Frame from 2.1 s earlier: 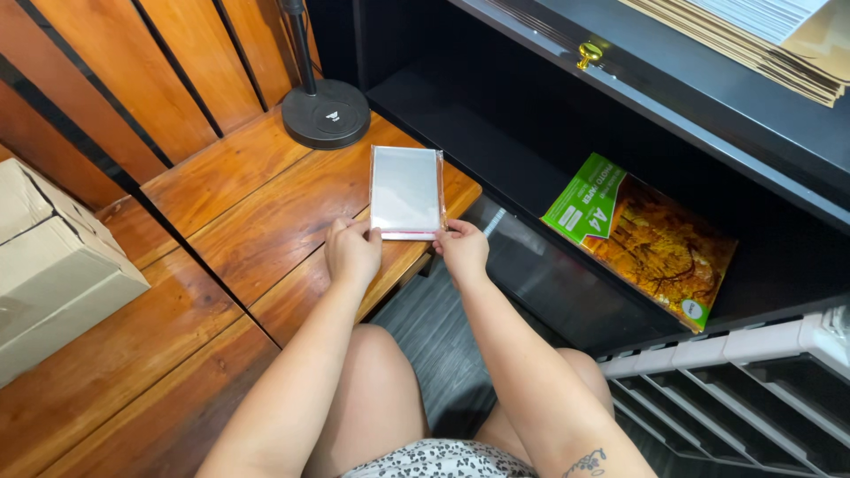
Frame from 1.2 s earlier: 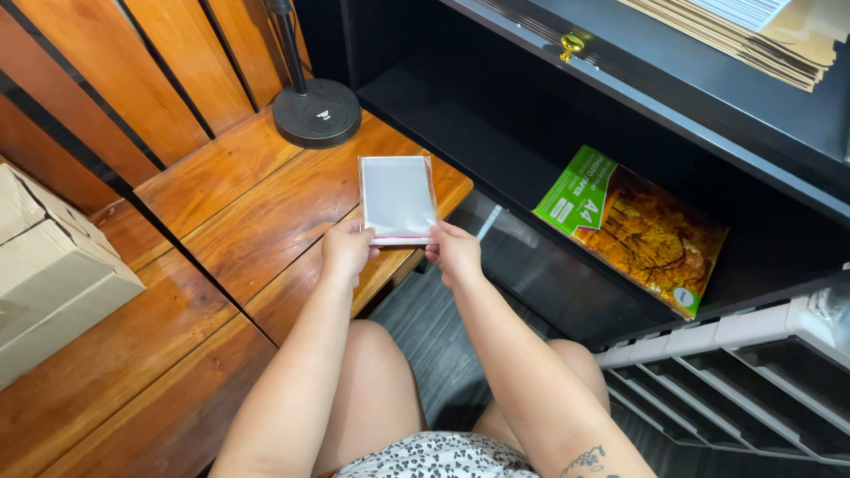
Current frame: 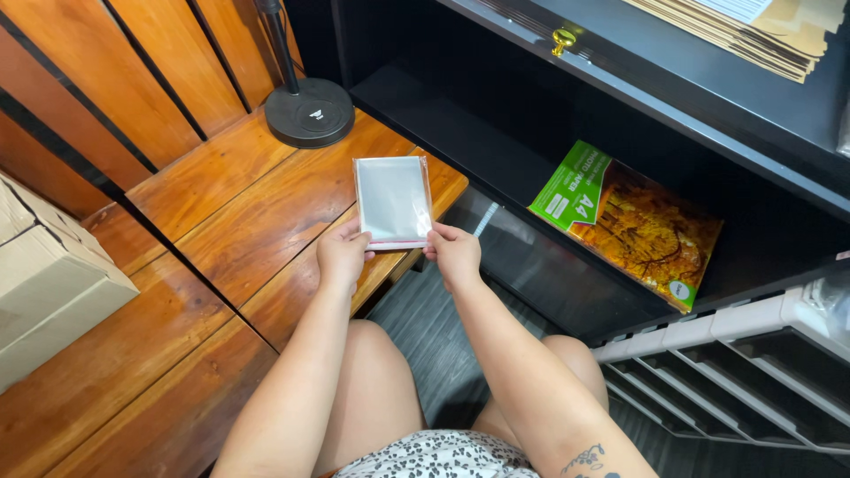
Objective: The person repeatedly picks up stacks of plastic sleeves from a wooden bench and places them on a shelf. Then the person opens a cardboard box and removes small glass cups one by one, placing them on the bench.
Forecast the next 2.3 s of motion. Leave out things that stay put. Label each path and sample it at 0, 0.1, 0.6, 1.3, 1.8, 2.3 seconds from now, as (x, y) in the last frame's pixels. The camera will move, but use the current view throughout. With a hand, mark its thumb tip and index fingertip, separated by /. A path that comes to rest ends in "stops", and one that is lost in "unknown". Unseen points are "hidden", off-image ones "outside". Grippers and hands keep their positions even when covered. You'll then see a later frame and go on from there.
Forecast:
stack of clear plastic sleeves: (393, 202) (394, 203) (391, 175) (718, 40) outside outside
left hand: (370, 233)/(360, 217) (370, 234)/(361, 217) (368, 221)/(353, 198) (687, 168)/(648, 71) outside outside
right hand: (431, 232)/(433, 225) (432, 232)/(434, 224) (442, 212)/(443, 200) (796, 153)/(806, 114) outside outside

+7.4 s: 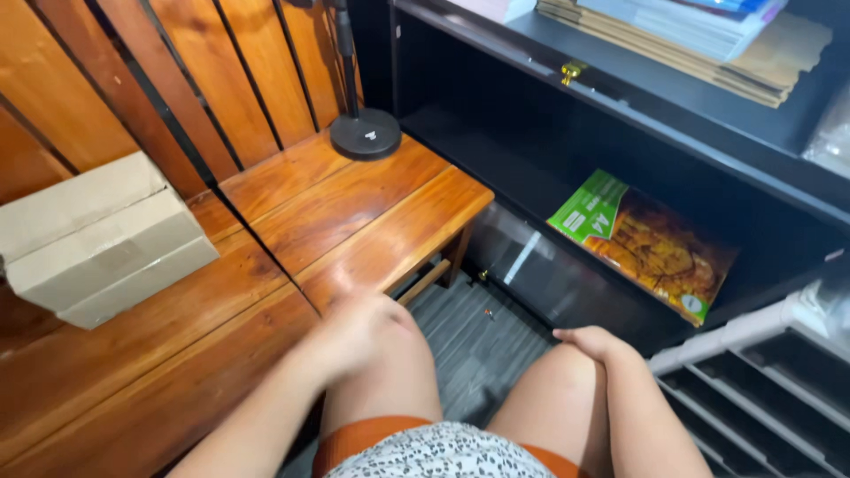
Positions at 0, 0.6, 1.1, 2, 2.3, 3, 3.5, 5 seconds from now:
cardboard box with dividers: (93, 228) (93, 228) (93, 228) (93, 228) (93, 228) (93, 228) (93, 228) (279, 261)
left hand: (403, 337)/(402, 338) (301, 305)/(292, 293) (299, 300)/(288, 291) (294, 298)/(275, 282) (291, 300)/(277, 287) (259, 297)/(257, 294) (9, 253)/outside (260, 293)/(207, 301)
right hand: (554, 333)/(561, 348) (538, 342)/(552, 345) (509, 321)/(515, 328) (469, 308)/(482, 318) (470, 297)/(484, 310) (448, 298)/(454, 299) (216, 203)/(232, 204) (348, 252)/(346, 247)

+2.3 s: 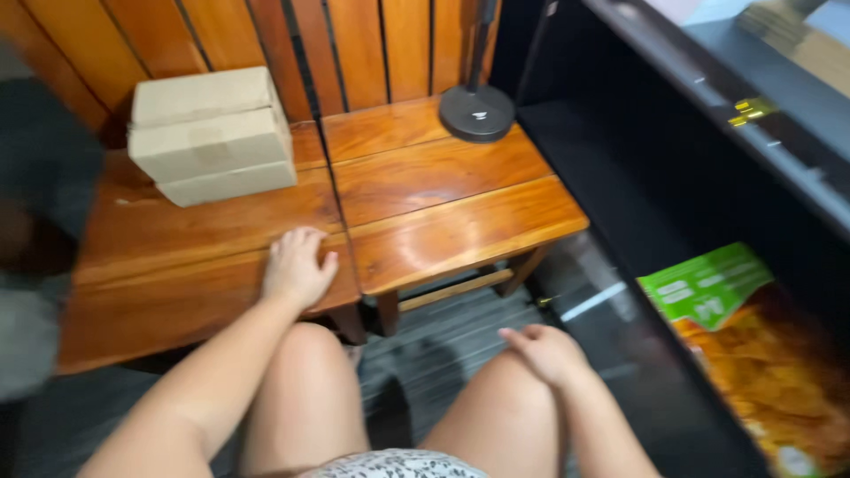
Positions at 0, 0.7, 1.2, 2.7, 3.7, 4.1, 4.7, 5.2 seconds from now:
cardboard box with dividers: (206, 127) (206, 127) (206, 127) (328, 215) (352, 232) stops
left hand: (332, 255)/(325, 238) (306, 241)/(305, 238) (131, 130)/(120, 132) (294, 240)/(253, 229) (322, 263)/(282, 243) (320, 268)/(283, 242) (319, 268)/(280, 240) (324, 265)/(286, 233)
right hand: (501, 328)/(513, 347) (478, 319)/(485, 322) (298, 141)/(315, 146) (396, 232)/(398, 225) (419, 248)/(424, 242) (416, 245)/(429, 234) (413, 251)/(424, 227) (407, 252)/(420, 229)

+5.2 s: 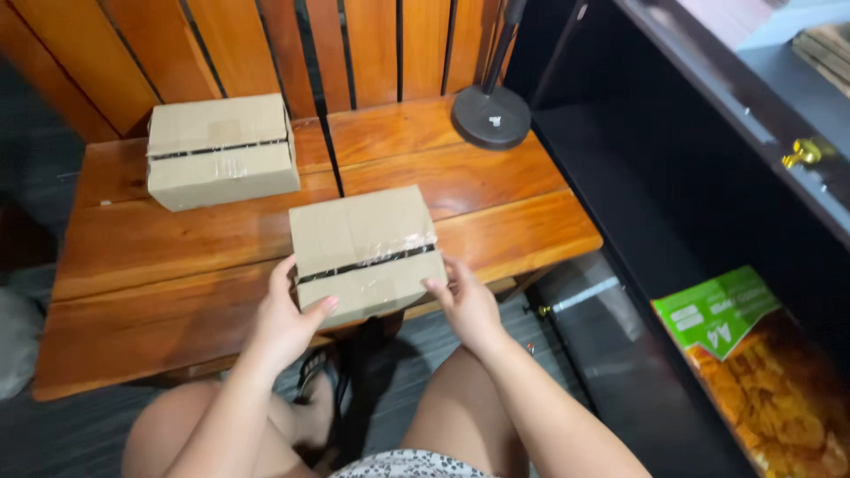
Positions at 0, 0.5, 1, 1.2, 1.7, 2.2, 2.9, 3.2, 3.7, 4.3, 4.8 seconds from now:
left hand: (338, 298)/(295, 258) (337, 278)/(287, 257) (338, 278)/(286, 255) (337, 278)/(288, 254) (331, 265)/(305, 242) (299, 176)/(298, 183) (287, 249)/(277, 241) (326, 314)/(295, 288) (285, 308)/(286, 290) (283, 327)/(304, 335) (345, 411)/(348, 421)
right hand: (425, 283)/(437, 256) (422, 285)/(435, 261) (420, 283)/(434, 260) (422, 283)/(435, 263) (425, 286)/(438, 258) (425, 287)/(440, 254) (429, 286)/(442, 256) (439, 281)/(443, 258) (450, 269)/(439, 260) (453, 296)/(449, 311) (442, 367)/(446, 363)

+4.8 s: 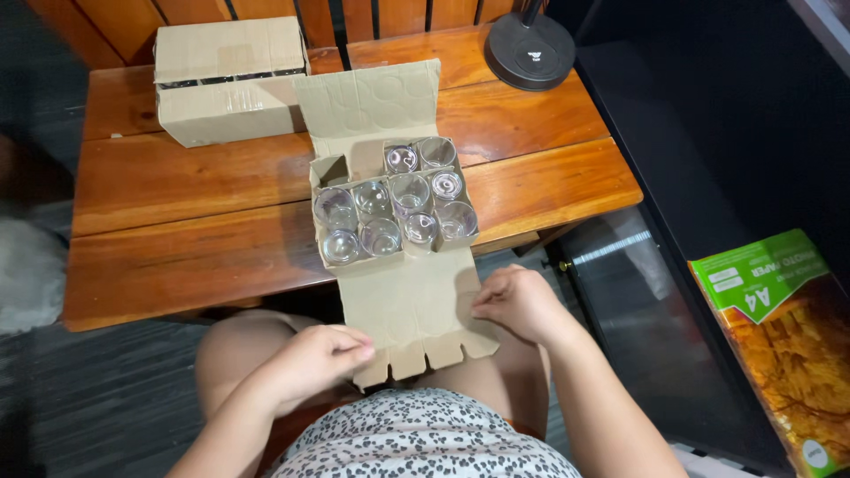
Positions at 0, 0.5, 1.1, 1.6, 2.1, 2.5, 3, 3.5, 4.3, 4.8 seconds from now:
small clear glass cup: (456, 220) (456, 220) (454, 218) (453, 217) (452, 217) (461, 205) (566, 136) (577, 89) (574, 80) (570, 80)
left hand: (373, 353)/(376, 362) (385, 346)/(379, 323) (438, 237)/(437, 208) (444, 237)/(437, 209) (446, 240)/(436, 206) (462, 225)/(453, 186) (563, 155)/(563, 113) (576, 107)/(565, 90) (582, 96)/(564, 83) (578, 132)/(559, 106)
right hand: (471, 313)/(476, 310) (451, 309)/(454, 306) (463, 240)/(470, 203) (464, 238)/(467, 203) (463, 241)/(462, 201) (471, 230)/(476, 184) (558, 158)/(592, 110) (576, 101)/(606, 72) (569, 85)/(599, 66) (586, 120)/(626, 95)

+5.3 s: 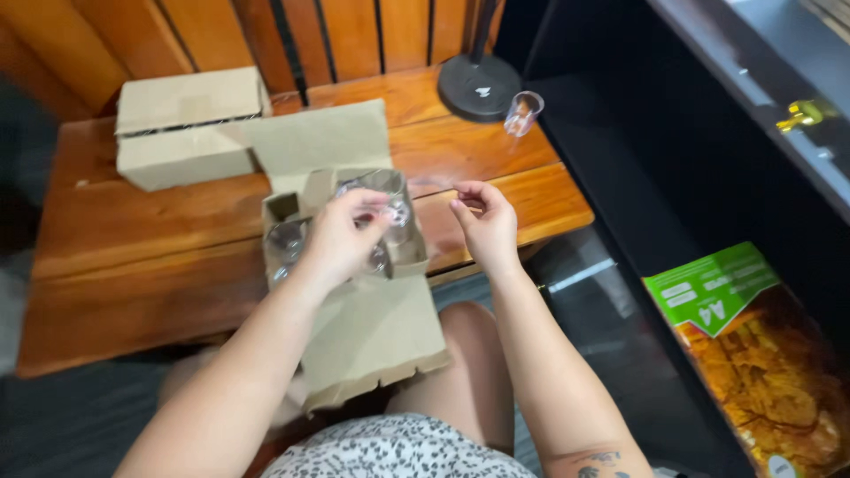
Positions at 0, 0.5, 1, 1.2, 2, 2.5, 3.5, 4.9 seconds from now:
small clear glass cup: (377, 259) (364, 268) (364, 265) (365, 262) (406, 213) (458, 201) (503, 123) (504, 114)
left hand: (391, 219)/(391, 200) (360, 287)/(353, 255) (358, 283)/(351, 254) (351, 270)/(352, 250) (412, 212)/(401, 214) (476, 224)/(452, 185) (512, 137)/(494, 115) (505, 139)/(484, 119)
right hand: (453, 201)/(461, 186) (376, 283)/(377, 248) (369, 287)/(373, 249) (363, 286)/(372, 248) (401, 240)/(433, 201) (456, 227)/(480, 201) (500, 140)/(512, 131) (500, 140)/(515, 130)

